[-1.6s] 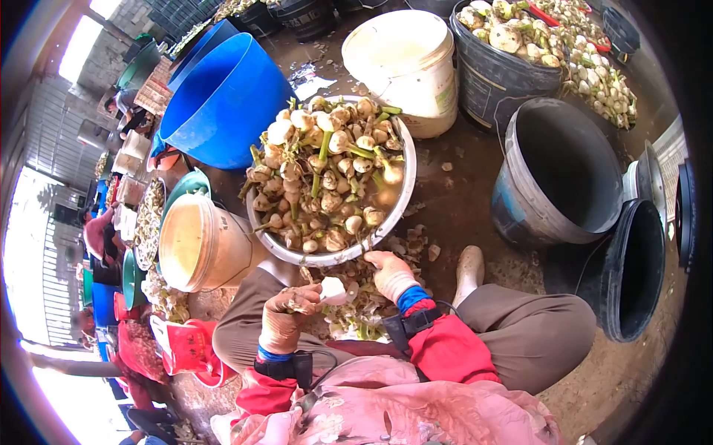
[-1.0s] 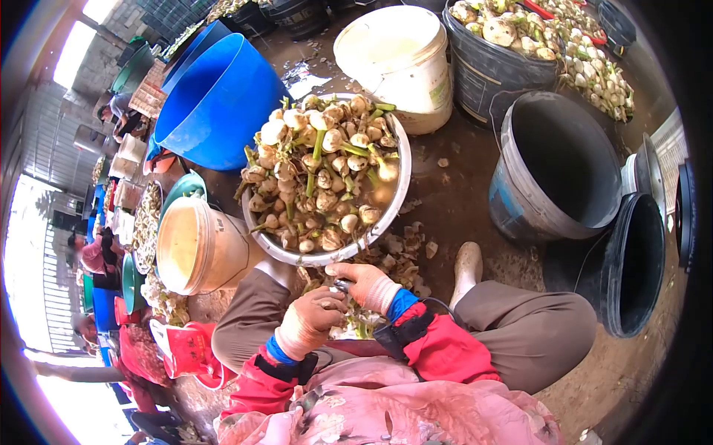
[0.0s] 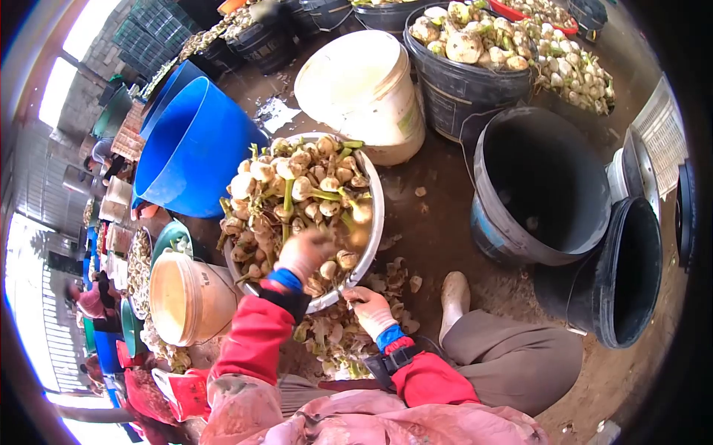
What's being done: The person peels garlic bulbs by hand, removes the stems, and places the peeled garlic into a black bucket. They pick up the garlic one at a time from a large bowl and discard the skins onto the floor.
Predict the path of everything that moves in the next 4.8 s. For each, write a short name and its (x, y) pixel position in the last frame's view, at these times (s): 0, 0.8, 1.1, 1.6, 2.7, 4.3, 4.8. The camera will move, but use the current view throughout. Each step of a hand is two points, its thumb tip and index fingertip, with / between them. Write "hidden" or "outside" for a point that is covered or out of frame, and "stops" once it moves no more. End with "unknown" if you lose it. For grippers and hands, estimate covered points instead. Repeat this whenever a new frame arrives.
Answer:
small peeling knife: (348, 300) (330, 314) (329, 326) (334, 323) (329, 328) hidden (350, 307)
garlic bulb with pale stem: (329, 269) (316, 324) (313, 335) (312, 324) (308, 334) (243, 330) (312, 301)
left hand: (334, 246)/(329, 240) (323, 335)/(316, 319) (327, 343)/(316, 321) (300, 335)/(302, 315) (306, 357)/(299, 309) (229, 329)/(246, 311) (332, 301)/(315, 287)
right hand: (352, 301)/(344, 292) (329, 314)/(328, 296) (327, 326)/(324, 309) (333, 326)/(322, 306) (325, 328)/(311, 309) (358, 299)/(352, 287) (342, 308)/(344, 305)

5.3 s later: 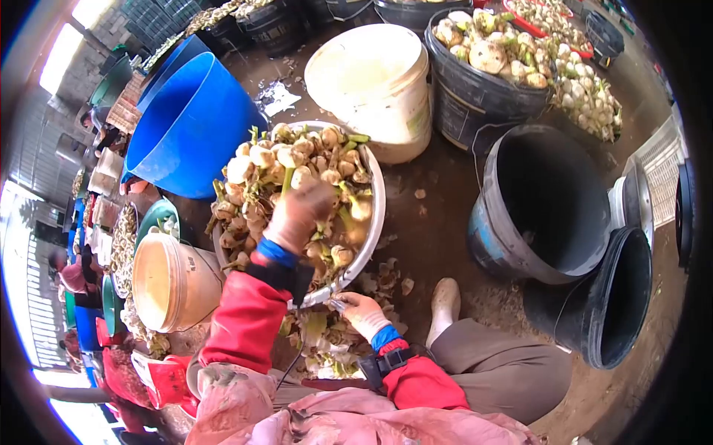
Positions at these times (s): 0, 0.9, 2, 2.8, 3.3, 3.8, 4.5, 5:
small peeling knife: (335, 304) (328, 301) (329, 300) (328, 311) (326, 315) (325, 312) (320, 316) (317, 318)
garlic bulb with green stem: (342, 256) (342, 256) (307, 300) (298, 316) (298, 322) (304, 331) (269, 309) (297, 317)
left hand: (326, 193)/(331, 186) (297, 305)/(300, 301) (312, 305)/(299, 287) (271, 311)/(297, 306) (271, 314)/(298, 306) (298, 325)/(297, 320) (247, 309)/(256, 305) (296, 318)/(292, 316)
right hand: (335, 305)/(334, 300) (331, 297)/(331, 282) (326, 299)/(327, 285) (322, 313)/(317, 293) (320, 315)/(316, 298) (317, 313)/(317, 292) (343, 316)/(336, 296) (321, 323)/(313, 297)

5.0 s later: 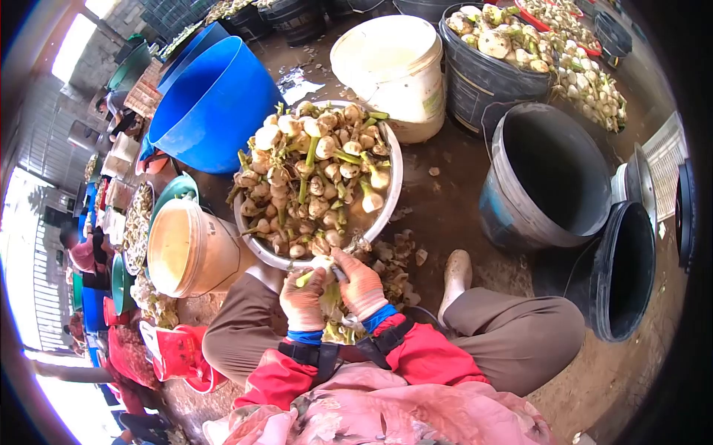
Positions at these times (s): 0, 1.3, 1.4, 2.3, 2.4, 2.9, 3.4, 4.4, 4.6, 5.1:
small peeling knife: (338, 273) (404, 233) (405, 235) (373, 250) (361, 256) (376, 249) (372, 252) (353, 265) (345, 271) (351, 269)
garlic bulb with thick green stem: hidden hidden hidden (334, 236) (336, 235) (341, 234) (344, 233) (321, 269) (327, 278) (318, 267)
left hand: (317, 271)/(314, 270) (365, 256)/(363, 238) (358, 291)/(362, 283) (336, 239)/(325, 230) (330, 236)/(321, 233) (356, 231)/(337, 227) (352, 243)/(345, 230) (302, 272)/(320, 256) (322, 284)/(323, 264) (290, 266)/(304, 256)
right hand: (341, 277)/(335, 251) (401, 233)/(401, 219) (401, 234)/(404, 220) (369, 248)/(370, 237) (359, 256)/(361, 239) (378, 254)/(378, 238) (369, 249)/(372, 237) (349, 271)/(339, 249) (339, 267)/(341, 249) (345, 268)/(342, 246)

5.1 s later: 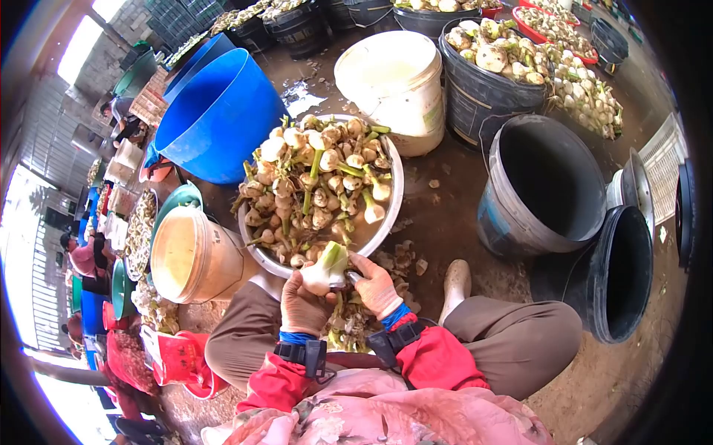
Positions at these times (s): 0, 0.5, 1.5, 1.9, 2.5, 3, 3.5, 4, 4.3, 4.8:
small peeling knife: (353, 277) (349, 280) (359, 285) (362, 287) (362, 276) (345, 273) (350, 277) (348, 274) (352, 270) (339, 285)
garlic bulb with thick green stem: (322, 275) (317, 280) (276, 296) (201, 259) hidden hidden hidden hidden hidden hidden
small garlic bulb with green stem: hidden hidden (325, 256) (325, 256) (327, 264) (328, 273) (331, 275) (331, 279) (332, 274) (322, 282)
left hand: (295, 273)/(309, 264) (284, 262)/(317, 262) (246, 293)/(277, 280) (190, 272)/(207, 254) (345, 256)/(329, 253) (332, 275)/(329, 265) (318, 274)/(325, 263) (343, 283)/(324, 261) (310, 262)/(333, 272) (303, 267)/(319, 266)
right hand: (348, 276)/(345, 255) (342, 281)/(337, 264) (386, 259)/(388, 248) (363, 289)/(358, 277) (359, 276)/(357, 269) (343, 271)/(344, 256) (349, 279)/(342, 256) (343, 273)/(341, 257) (349, 272)/(346, 256) (336, 282)/(333, 270)

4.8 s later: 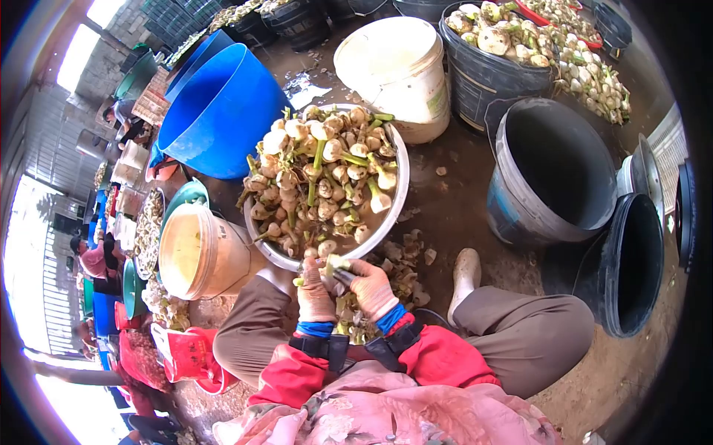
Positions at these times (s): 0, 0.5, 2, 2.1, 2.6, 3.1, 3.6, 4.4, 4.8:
small peeling knife: (344, 277) (338, 288) (396, 240) (375, 257) (351, 281) (350, 278) stops
small garlic bulb with green stem: (326, 275) (323, 296) (309, 265) (320, 266) hidden hidden hidden hidden hidden
garlic bulb with slender green stem: (362, 234) (362, 234) (362, 234) (362, 234) (362, 234) (360, 231) (336, 273) (337, 279) (327, 271)
left hand: (307, 259)/(324, 258) (334, 291)/(319, 268) (286, 256)/(312, 251) (295, 251)/(321, 250) (376, 180)/(374, 177) (363, 231)/(358, 222) (351, 285)/(340, 260) (344, 289)/(334, 263) (313, 279)/(330, 266)
right hand: (341, 274)/(338, 262) (340, 288)/(329, 272) (386, 238)/(385, 235) (373, 255)/(372, 253) (355, 286)/(345, 270) (356, 287)/(354, 280) (342, 274)/(339, 260) (343, 274)/(339, 258) (348, 273)/(338, 250)

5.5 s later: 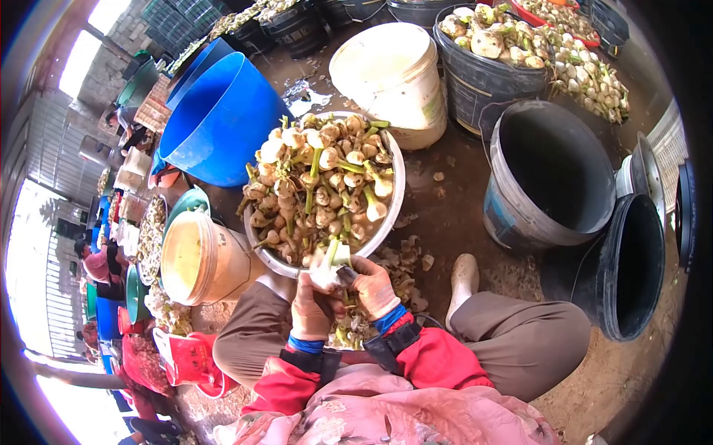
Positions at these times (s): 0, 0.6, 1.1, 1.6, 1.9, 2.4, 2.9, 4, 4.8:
small peeling knife: (346, 274) (327, 295) (398, 247) (329, 288) (337, 284) (330, 292) (337, 288) hidden hidden
garlic bulb with slender green stem: (326, 273) (312, 282) (315, 302) (311, 292) (314, 294) (311, 285) (313, 289) (317, 270) (559, 122)
left hand: (310, 277)/(326, 276) (297, 267)/(318, 269) (297, 294)/(307, 274) (314, 291)/(306, 277) (312, 292)/(313, 282) (306, 284)/(303, 269) (301, 287)/(304, 274) (293, 254)/(323, 252) (500, 92)/(499, 106)
right hand: (341, 272)/(337, 259) (323, 294)/(315, 281) (388, 251)/(389, 235) (328, 290)/(324, 269) (338, 281)/(329, 268) (336, 293)/(322, 269) (337, 287)/(321, 275) (359, 280)/(355, 275) (366, 265)/(361, 260)

